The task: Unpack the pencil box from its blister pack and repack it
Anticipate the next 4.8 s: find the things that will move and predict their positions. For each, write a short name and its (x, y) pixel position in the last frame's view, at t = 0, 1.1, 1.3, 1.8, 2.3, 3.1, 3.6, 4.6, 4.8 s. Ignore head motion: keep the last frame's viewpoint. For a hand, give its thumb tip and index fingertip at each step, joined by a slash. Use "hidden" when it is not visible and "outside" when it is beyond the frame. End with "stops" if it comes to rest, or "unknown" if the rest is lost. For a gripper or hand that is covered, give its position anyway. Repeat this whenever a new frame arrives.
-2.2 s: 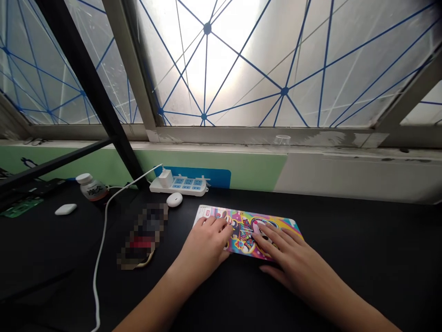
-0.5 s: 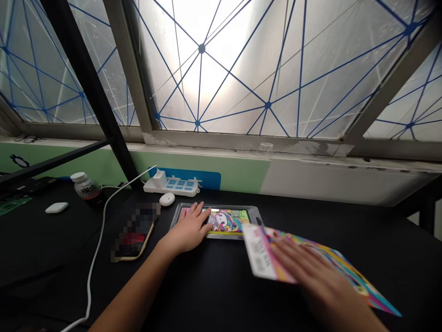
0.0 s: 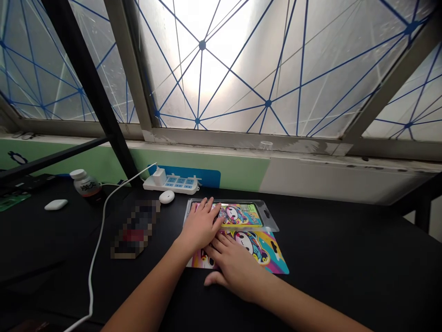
green cartoon pencil box: (227, 215) (229, 219) (233, 248) (237, 257) (236, 253) (239, 258) (238, 253) stops
left hand: (223, 218)/(221, 206) (209, 221)/(214, 208) (199, 255)/(213, 243) (201, 275)/(196, 231) (201, 262)/(190, 233) (204, 276)/(195, 229) (201, 269)/(195, 228) (186, 254)/(190, 232) (186, 255)/(188, 231)
right hand: (202, 280)/(200, 246) (261, 228)/(253, 216) (279, 265)/(261, 251) (269, 278)/(259, 250) (278, 272)/(268, 249) (234, 249)/(235, 241) (228, 241)/(232, 236) (288, 275)/(277, 252) (285, 271)/(279, 245)

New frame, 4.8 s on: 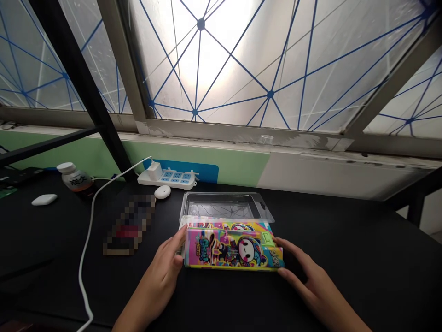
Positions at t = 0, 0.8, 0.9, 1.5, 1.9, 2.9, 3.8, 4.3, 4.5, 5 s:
colorful printed backing card: (230, 232) (230, 232) (230, 232) (230, 246) (244, 250) (269, 228) (294, 234) (262, 238) (272, 237) (236, 229)
clear plastic blister shell: (227, 207) (227, 207) (227, 207) (221, 208) (209, 206) (208, 215) (207, 220) (209, 222) (225, 227) hidden
green cartoon pencil box: (233, 250) (224, 206) (223, 210) (219, 209) (208, 205) (205, 214) (205, 219) (211, 222) (220, 226) hidden
left hand: (182, 252)/(184, 227) (203, 211)/(193, 194) (202, 214)/(193, 199) (225, 207)/(216, 191) (211, 203)/(204, 189) (221, 217)/(219, 200) (219, 221)/(222, 206) (237, 222)/(237, 208) (217, 200)/(220, 196) (195, 189)/(206, 190)
right hand: (282, 266)/(276, 240) (253, 217)/(251, 200) (253, 218)/(248, 205) (229, 292)/(217, 254) (256, 241)/(252, 238) (260, 211)/(261, 210) (283, 213)/(286, 215) (256, 214)/(259, 218) (266, 216)/(269, 219) (230, 221)/(233, 208)

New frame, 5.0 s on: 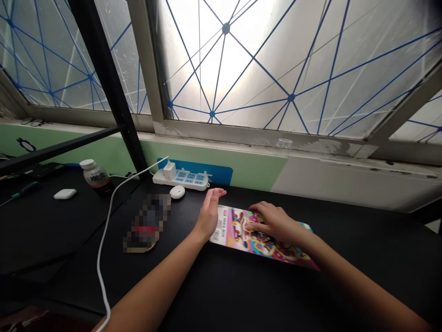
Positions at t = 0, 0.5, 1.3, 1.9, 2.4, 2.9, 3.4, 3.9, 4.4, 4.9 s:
colorful printed backing card: (261, 235) (257, 234) (271, 245) (256, 234) (256, 223) (244, 222) (270, 226) (296, 235) (343, 242) (254, 258)
clear plastic blister shell: hidden hidden (262, 232) (252, 226) (254, 232) (229, 218) (209, 206) (231, 219) (229, 217) (244, 214)
green cartoon pencil box: hidden hidden (259, 234) (251, 226) (254, 230) (246, 226) (238, 222) (231, 218) (228, 215) (241, 214)
left hand: (215, 191)/(224, 193) (236, 215)/(232, 205) (234, 247)/(243, 222) (230, 236)/(244, 208) (238, 230)/(244, 216) (248, 247)/(243, 211) (245, 246)/(237, 206) (236, 227)/(230, 202) (228, 220)/(223, 200) (239, 219)/(234, 203)
right hand: (248, 225)/(249, 212) (255, 224)/(261, 216) (261, 244)/(257, 246) (261, 234)/(262, 209) (263, 236)/(261, 225) (250, 244)/(244, 223) (281, 249)/(268, 229) (267, 246)/(255, 224) (324, 244)/(304, 223) (224, 277)/(216, 254)

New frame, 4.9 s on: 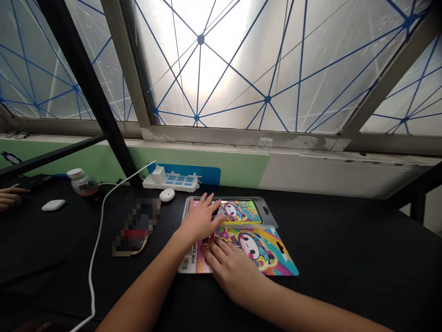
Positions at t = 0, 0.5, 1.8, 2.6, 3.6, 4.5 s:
colorful printed backing card: (238, 251) (231, 246) (229, 227) stops
green cartoon pencil box: (227, 211) (228, 212) (234, 250) (239, 259) (240, 257) (230, 250)
left hand: (225, 216)/(222, 202) (223, 214)/(222, 203) (197, 258)/(207, 243) (197, 280)/(193, 228) (200, 265)/(195, 234) (190, 253)/(194, 232)
right hand: (210, 272)/(203, 251) (215, 249)/(215, 248) (277, 268)/(260, 258) (276, 228)/(273, 233) (269, 239)/(267, 240) (243, 275)/(243, 260)

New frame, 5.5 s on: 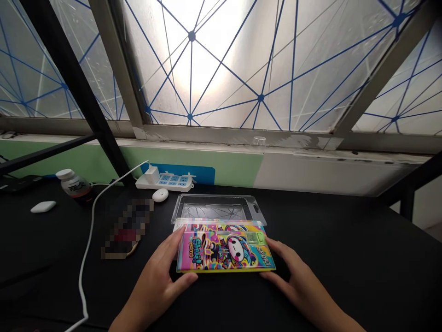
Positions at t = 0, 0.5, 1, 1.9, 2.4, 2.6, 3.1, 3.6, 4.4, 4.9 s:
colorful printed backing card: (221, 227) (221, 227) (221, 227) (255, 249) (262, 243) (278, 224) (287, 229) (288, 232) (273, 233) (226, 229)
clear plastic blister shell: (218, 208) (218, 208) (218, 208) (207, 208) (204, 208) (202, 214) (203, 219) (207, 220) (221, 227) (227, 218)
green cartoon pencil box: (225, 252) (221, 207) (220, 213) (205, 209) (203, 209) (202, 215) (202, 220) (205, 221) (218, 226) (226, 219)
left hand: (191, 270)/(183, 228) (202, 212)/(192, 192) (209, 212)/(205, 200) (210, 211)/(206, 197) (209, 213)/(206, 199) (209, 216)/(206, 202) (212, 222)/(207, 209) (217, 223)/(212, 210) (195, 192)/(202, 192) (198, 197)/(202, 195)
right hand: (269, 269)/(267, 240) (248, 219)/(248, 202) (245, 235)/(237, 220) (256, 232)/(259, 228) (259, 219)/(268, 223) (269, 207)/(281, 217) (260, 213)/(264, 215) (260, 212)/(266, 214) (258, 226)/(255, 210) (210, 218)/(213, 205)

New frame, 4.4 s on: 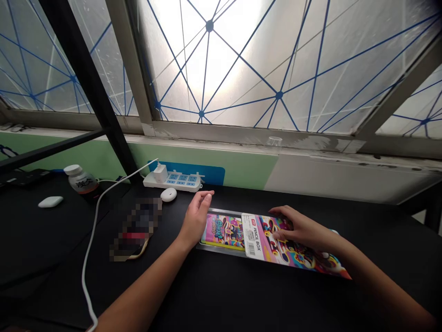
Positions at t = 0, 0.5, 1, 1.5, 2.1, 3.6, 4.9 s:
colorful printed backing card: (294, 243) (243, 234) (250, 221) (246, 238) (243, 224) (236, 221) (322, 243)
clear plastic blister shell: (238, 233) (244, 224) (250, 216) (242, 221) (246, 221) hidden (227, 222)
green cartoon pencil box: (233, 231) (242, 224) (249, 218) (240, 222) (245, 221) hidden (226, 221)
left hand: (208, 194)/(214, 194) (211, 200)/(214, 196) (224, 214)/(221, 214) (232, 236)/(226, 218) (224, 232)/(232, 204) (232, 245)/(223, 205) (228, 227)/(220, 205)
right hand: (274, 232)/(269, 214) (222, 221)/(225, 207) (277, 225)/(289, 225) (279, 241)/(274, 243) (269, 242)/(267, 203) (256, 255)/(244, 221) (310, 243)/(286, 227)

